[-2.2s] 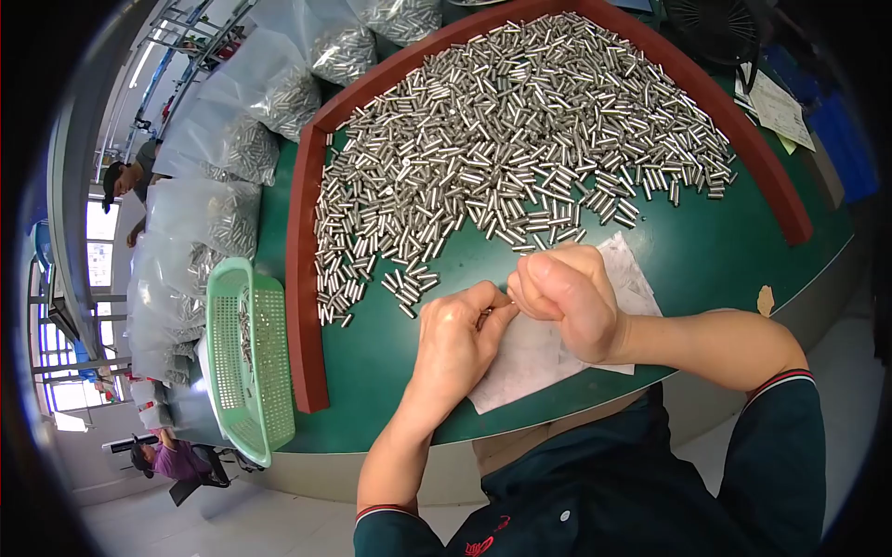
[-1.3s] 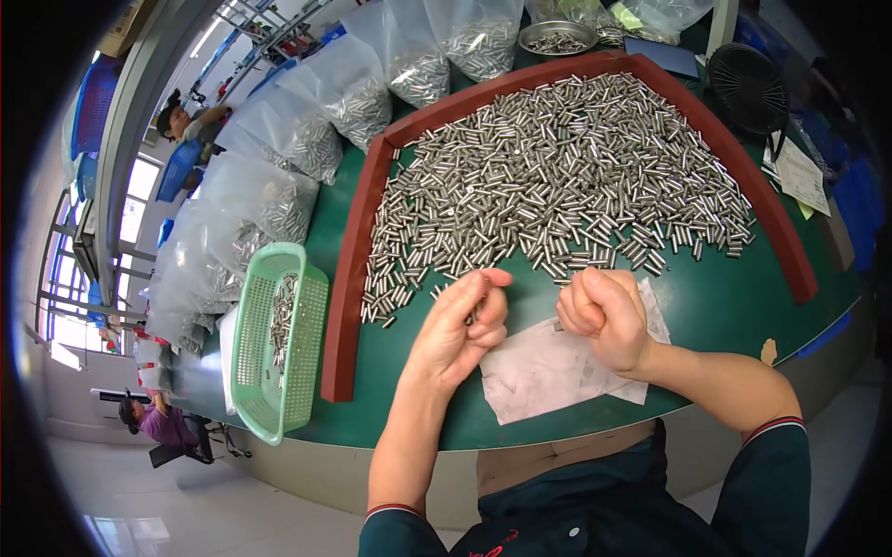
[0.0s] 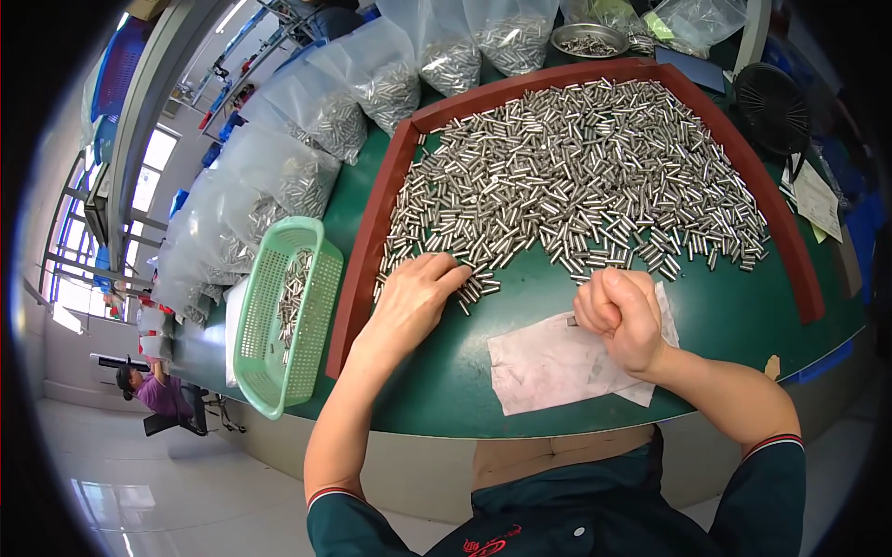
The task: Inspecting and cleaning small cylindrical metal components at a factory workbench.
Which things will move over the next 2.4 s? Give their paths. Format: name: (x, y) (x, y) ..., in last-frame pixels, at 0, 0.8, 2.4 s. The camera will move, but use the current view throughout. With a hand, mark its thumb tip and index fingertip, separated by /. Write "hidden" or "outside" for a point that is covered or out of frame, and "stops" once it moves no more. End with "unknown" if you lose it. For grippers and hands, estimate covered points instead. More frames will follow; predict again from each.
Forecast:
left hand: (441, 288)/(457, 274) (448, 298)/(457, 280) (521, 272)/(542, 266)

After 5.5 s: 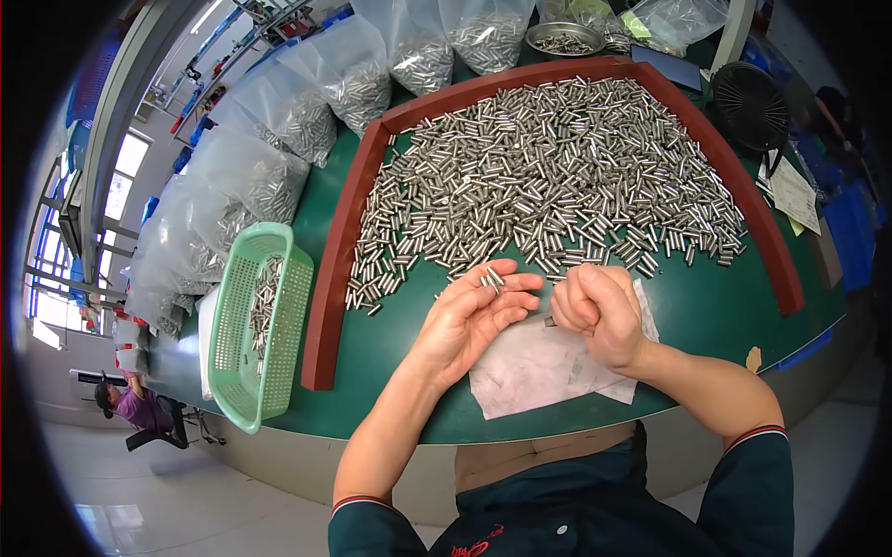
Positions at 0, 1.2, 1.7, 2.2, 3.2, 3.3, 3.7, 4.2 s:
handful of steel pins: (492, 281) hidden hidden hidden hidden hidden (491, 326) (399, 306)
small steel pin: hidden (533, 341) (535, 339) (536, 338) (536, 336) (527, 314) (508, 302) (440, 312)
left hand: (493, 279)/(509, 266) (497, 320)/(487, 328) (524, 346)/(517, 343) (523, 347)/(516, 344) (522, 341)/(513, 342) (517, 321)/(516, 319) (499, 297)/(519, 289) (428, 303)/(422, 299)
right hand: (578, 271)/(593, 319) (578, 263)/(593, 316) (585, 254)/(604, 310) unknown

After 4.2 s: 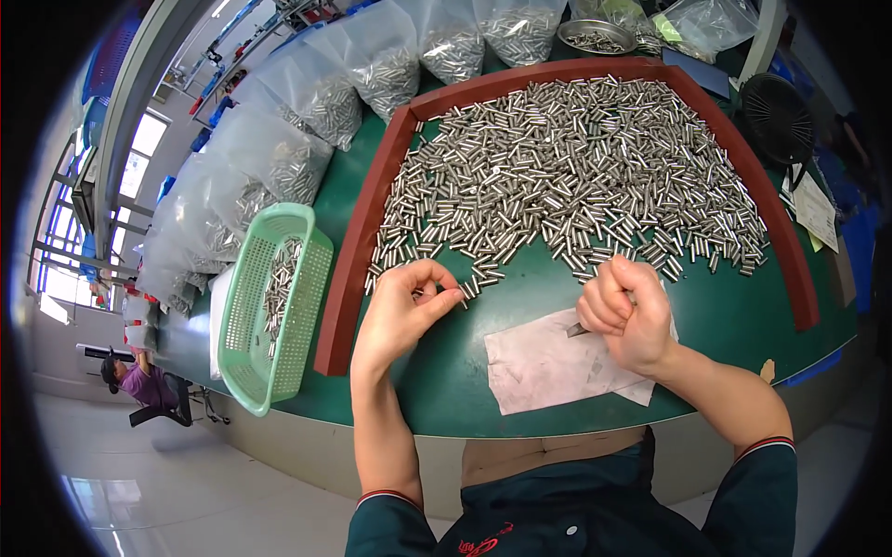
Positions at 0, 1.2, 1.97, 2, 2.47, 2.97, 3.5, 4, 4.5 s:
flat metal scraper tool: (576, 330) (580, 328) (583, 330) (583, 330) (585, 330) (584, 329) (591, 320) (589, 325) hidden
handful of steel pins: (421, 294) hidden (461, 299) (461, 298) hidden hidden hidden hidden hidden
small steel pin: hidden (504, 297) (498, 280) (498, 279) (507, 285) (527, 293) (551, 334) (560, 334) (561, 334)
left hand: (450, 293)/(444, 289) (495, 303)/(488, 297) (495, 286)/(495, 273) (495, 285)/(495, 273) (498, 279)/(509, 287) (523, 297)/(538, 296) (547, 341)/(548, 329) (549, 338)/(545, 338) (548, 338)/(543, 341)
right hand: (613, 258)/(628, 311) (610, 246)/(625, 299) (608, 248)/(624, 301) (608, 248)/(624, 301) (608, 250)/(624, 303) (609, 245)/(624, 301) (626, 245)/(636, 303) (622, 255)/(634, 312) (612, 276)/(626, 330)

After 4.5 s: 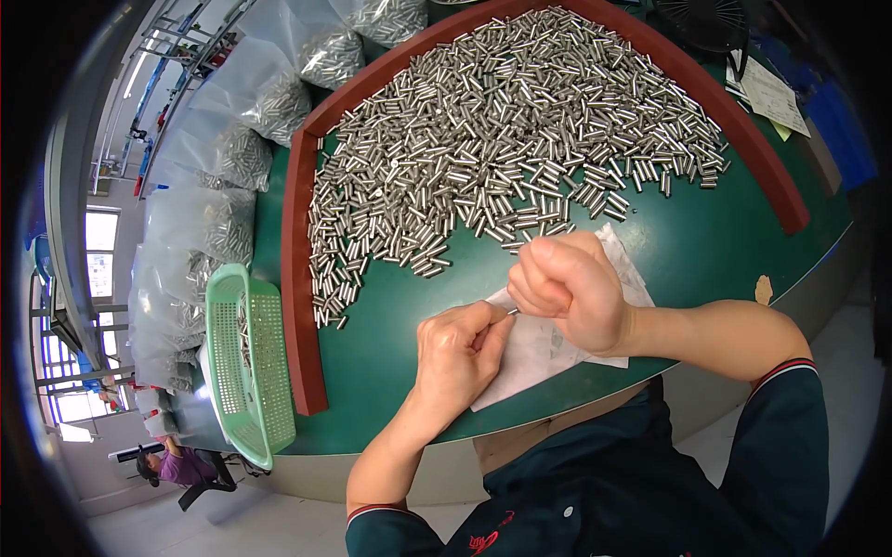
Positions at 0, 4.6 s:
left hand: (499, 321)/(494, 325) (392, 265)/(407, 277)
right hand: (531, 244)/(569, 300) (524, 227)/(567, 285)

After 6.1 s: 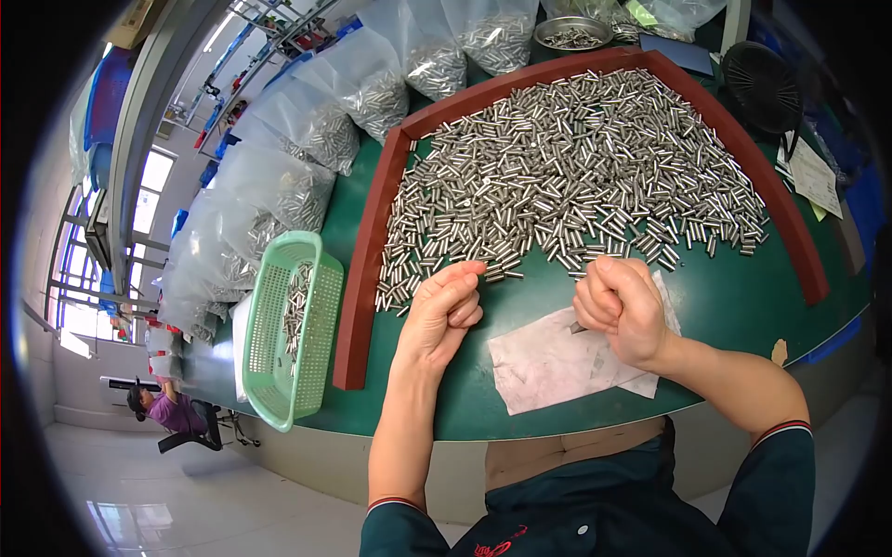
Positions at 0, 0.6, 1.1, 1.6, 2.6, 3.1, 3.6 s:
left hand: (469, 279)/(477, 271) (497, 288)/(503, 278) (504, 275)/(503, 270) (380, 375)/(391, 375) (464, 296)/(463, 287) (502, 277)/(500, 275) (489, 275)/(488, 278)
right hand: (596, 258)/(618, 311) (597, 254)/(619, 307) (595, 259)/(618, 307) (602, 246)/(621, 299) stops

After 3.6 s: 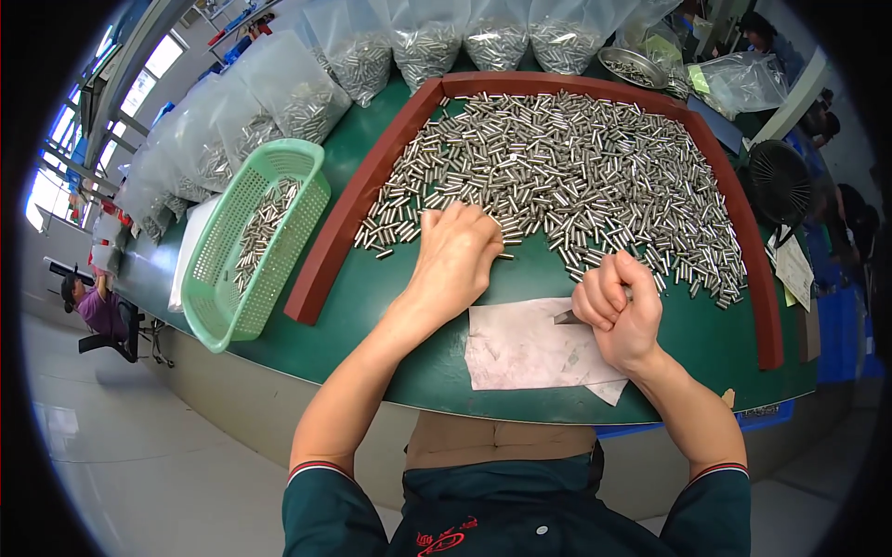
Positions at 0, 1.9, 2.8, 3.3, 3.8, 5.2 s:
flat metal scraper tool: (566, 317) (563, 313) (567, 315) (567, 314) (576, 296) (594, 302)
small steel pin: (506, 256) (506, 256) (506, 256) (506, 262) (520, 271) (543, 310)
left hand: (489, 247)/(488, 249) (283, 447)/(266, 434) (474, 269)/(490, 255) (482, 277)/(489, 269) (502, 281)/(500, 274) (522, 313)/(520, 306)
right hand: (619, 251)/(621, 305) (629, 238)/(629, 292) (620, 252)/(623, 305) (615, 252)/(621, 304) (639, 275)/(633, 325) (632, 259)/(635, 312)

